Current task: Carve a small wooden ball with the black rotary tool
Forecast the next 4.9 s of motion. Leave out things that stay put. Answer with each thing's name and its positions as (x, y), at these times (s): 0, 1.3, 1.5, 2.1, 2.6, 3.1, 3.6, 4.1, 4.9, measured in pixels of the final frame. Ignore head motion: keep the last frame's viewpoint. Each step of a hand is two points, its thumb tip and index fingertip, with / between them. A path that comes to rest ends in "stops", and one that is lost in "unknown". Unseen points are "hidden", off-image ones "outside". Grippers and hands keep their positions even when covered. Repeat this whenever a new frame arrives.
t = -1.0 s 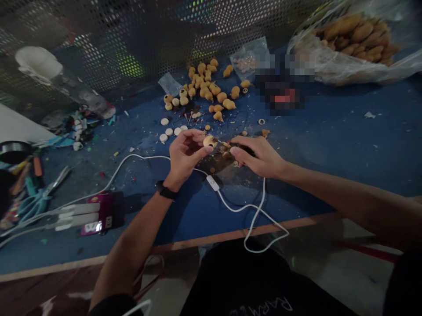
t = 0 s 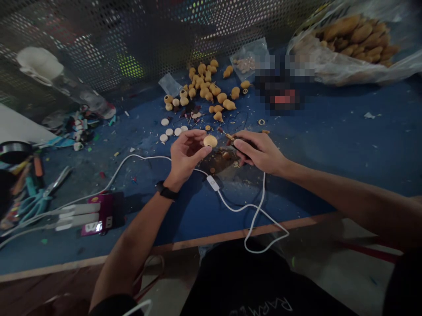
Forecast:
black rotary tool: (244, 142) (241, 152) (241, 151) (241, 151) (243, 148) (244, 143) stops
left hand: (212, 149)/(204, 134) (212, 150)/(201, 135) (212, 151)/(201, 135) (212, 151)/(200, 135) (211, 149)/(201, 135) (199, 136)/(207, 133) (196, 133)/(207, 137) (210, 146)/(203, 136) (216, 151)/(204, 135)
right hand: (232, 141)/(235, 151) (229, 152)/(226, 153) (229, 150)/(226, 153) (229, 150)/(226, 152) (229, 150)/(227, 153) (232, 145)/(231, 153) (231, 145)/(229, 152) (232, 143)/(233, 152) (232, 145)/(228, 150)

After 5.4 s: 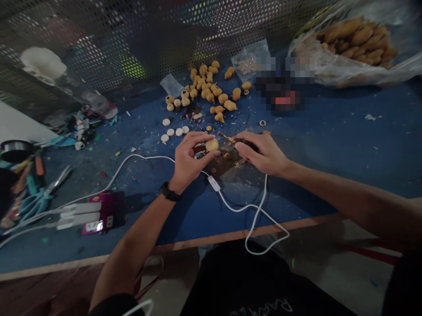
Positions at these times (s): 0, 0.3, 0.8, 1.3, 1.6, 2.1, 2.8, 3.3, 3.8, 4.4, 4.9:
right hand: (234, 145)/(231, 149) (235, 145)/(232, 150) (235, 145)/(232, 150) (234, 145)/(231, 150) (234, 146)/(230, 150) (232, 149)/(228, 151) (231, 152)/(227, 153) (231, 151)/(228, 153) (232, 149)/(228, 152) (232, 151)/(229, 154) (231, 154)/(228, 155)

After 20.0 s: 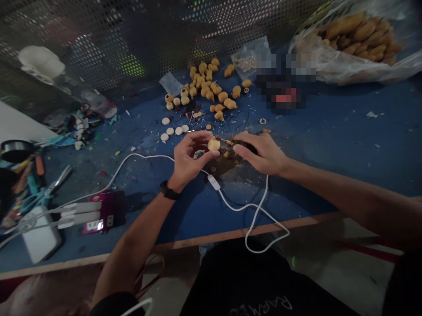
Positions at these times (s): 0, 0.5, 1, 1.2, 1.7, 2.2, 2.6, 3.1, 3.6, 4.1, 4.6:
small pale wooden ball: (214, 145) (213, 143) (213, 143) (205, 137) (201, 135) (203, 139) (204, 138) (209, 139) stops
left hand: (220, 155)/(209, 134) (220, 154)/(209, 135) (219, 151)/(211, 137) (205, 141)/(205, 131) (199, 135)/(199, 129) (199, 135)/(195, 139) (201, 139)/(199, 133) (211, 145)/(204, 133) (215, 150)/(209, 137) (213, 146)/(207, 135) (215, 147)/(208, 133)

